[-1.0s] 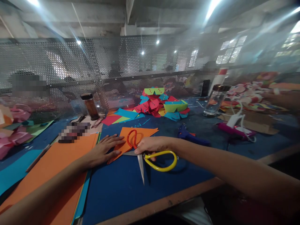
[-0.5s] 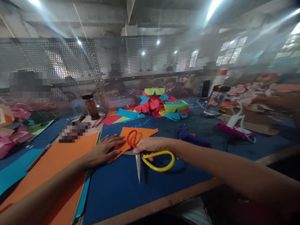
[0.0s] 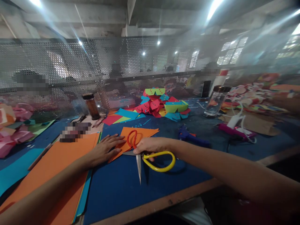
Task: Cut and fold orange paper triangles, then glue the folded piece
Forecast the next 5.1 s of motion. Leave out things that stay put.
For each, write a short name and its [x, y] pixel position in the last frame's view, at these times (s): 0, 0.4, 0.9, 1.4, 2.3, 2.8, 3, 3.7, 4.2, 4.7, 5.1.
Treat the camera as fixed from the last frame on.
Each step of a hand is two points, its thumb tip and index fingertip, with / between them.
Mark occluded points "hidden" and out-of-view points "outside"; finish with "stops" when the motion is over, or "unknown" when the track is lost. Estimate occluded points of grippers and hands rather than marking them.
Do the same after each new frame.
scissors with red and yellow handles: [141, 155] [140, 155] [139, 156] [139, 157] [135, 156] [135, 155] [135, 155] [150, 156] [172, 145] [162, 131] [146, 138]
left hand: [120, 149]/[126, 140] [120, 149]/[126, 140] [120, 148]/[125, 141] [120, 148]/[124, 141] [120, 148]/[125, 140] [120, 149]/[125, 140] [120, 148]/[125, 139] [121, 148]/[126, 139] [121, 146]/[125, 139] [139, 136]/[159, 149] [149, 146]/[152, 154]
right hand: [134, 154]/[142, 156] [133, 154]/[141, 156] [132, 154]/[141, 156] [131, 155]/[139, 157] [129, 154]/[135, 156] [128, 152]/[132, 155] [128, 153]/[132, 155] [143, 155]/[151, 158] [164, 140]/[173, 148] [154, 129]/[147, 124] [157, 129]/[152, 123]

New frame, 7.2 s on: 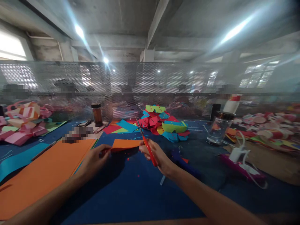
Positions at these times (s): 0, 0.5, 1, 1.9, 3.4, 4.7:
orange paper triangle: [126, 145] [120, 137] [127, 140] [126, 138] [130, 144] [133, 149]
left hand: [111, 151]/[113, 150] [102, 139]/[105, 141] [104, 140]/[106, 139] [108, 130]/[107, 132] [116, 142]/[115, 140] unknown
right hand: [139, 146]/[142, 145] [138, 147]/[142, 144] [137, 148]/[141, 144] [136, 154]/[139, 148] stops

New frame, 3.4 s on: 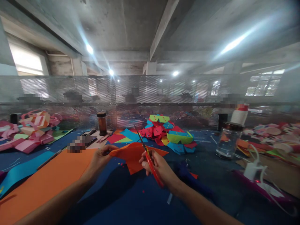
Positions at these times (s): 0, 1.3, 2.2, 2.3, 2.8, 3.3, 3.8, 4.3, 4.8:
scissors with red and yellow handles: [148, 156] [148, 159] [146, 156] [148, 156] [140, 169] [134, 176] [134, 175] [136, 173] [136, 172]
orange paper triangle: [134, 156] [136, 161] [134, 156] [132, 155] [122, 144] [122, 143] [122, 141] stops
right hand: [141, 164]/[143, 157] [140, 165]/[142, 158] [140, 167]/[142, 159] [141, 164]/[142, 161] [139, 176]/[137, 186] [134, 185]/[133, 199] [135, 183]/[134, 196] [136, 180]/[134, 192] [136, 179]/[136, 191]

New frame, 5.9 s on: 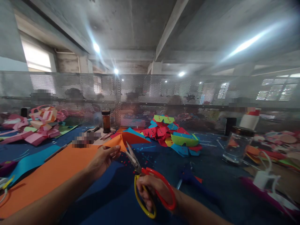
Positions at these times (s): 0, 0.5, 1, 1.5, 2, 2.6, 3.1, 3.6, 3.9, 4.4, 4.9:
scissors with red and yellow handles: [140, 172] [141, 172] [141, 171] [141, 172] [141, 171] [141, 171] [142, 168] [147, 162] [151, 159] [147, 165] [141, 169]
orange paper triangle: [126, 140] [126, 140] [125, 141] [124, 144] [123, 145] [123, 145] [123, 145] [122, 147] [134, 154] stops
orange paper triangle: hidden hidden hidden hidden hidden hidden hidden hidden [123, 152] [119, 163] [119, 163]
left hand: [121, 147]/[115, 150] [120, 147]/[114, 150] [122, 148]/[117, 151] [123, 150]/[120, 151] [123, 150]/[121, 151] [125, 151]/[122, 152] [124, 150]/[123, 150] [123, 150]/[118, 153] [125, 152]/[125, 159] [141, 173]/[144, 175] [144, 177]/[145, 180]
right hand: [140, 179]/[142, 191] [140, 179]/[142, 191] [140, 179]/[142, 190] [139, 179]/[141, 190] [140, 177]/[142, 189] [140, 177]/[142, 188] [141, 175]/[144, 185] [144, 169]/[146, 178] [147, 161]/[148, 172] [143, 172]/[148, 171] [144, 177]/[141, 168]

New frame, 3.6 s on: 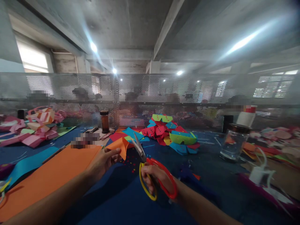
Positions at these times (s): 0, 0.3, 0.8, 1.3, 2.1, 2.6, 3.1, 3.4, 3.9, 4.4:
scissors with red and yellow handles: [145, 161] [149, 158] [145, 164] [140, 168] [84, 159] [70, 167] [71, 179] [70, 173] stops
orange paper triangle: [120, 147] [126, 166] stops
orange paper triangle: hidden [121, 152] [117, 163] [117, 163] [117, 163] [119, 166] [124, 159] [137, 153] [143, 152] [145, 147]
left hand: [121, 149]/[117, 153] [124, 152]/[124, 159] [140, 172]/[143, 174] [142, 176]/[144, 179] [84, 161]/[78, 170] [72, 162]/[59, 176] [82, 165]/[83, 165] [127, 189]/[128, 166] [122, 171]/[126, 172] [131, 184]/[132, 170]
right hand: [142, 168]/[145, 177] [145, 160]/[147, 171] [142, 171]/[147, 170] [143, 176]/[140, 167] [143, 165]/[141, 157] [129, 193]/[127, 181] [143, 162]/[141, 161] [155, 149]/[153, 148] [161, 144]/[159, 143] [164, 140]/[163, 144]

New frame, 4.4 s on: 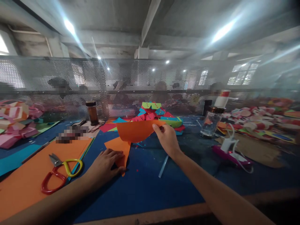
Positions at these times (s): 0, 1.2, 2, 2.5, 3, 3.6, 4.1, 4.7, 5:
orange paper triangle: [120, 150] [120, 150] [120, 150] [116, 143] [116, 126] [119, 152] [120, 156] [123, 157] [123, 158]
orange paper triangle: [136, 131] [112, 109] [109, 128] stops
left hand: [125, 167]/[125, 155] [125, 173]/[126, 159] [123, 170]/[126, 159] [117, 158]/[121, 151] [108, 140]/[106, 132] [108, 153]/[106, 145] [109, 157]/[111, 156] [116, 172]/[117, 174] [114, 170]/[114, 175]
right hand: [154, 124]/[153, 128] [112, 112]/[113, 110] unknown

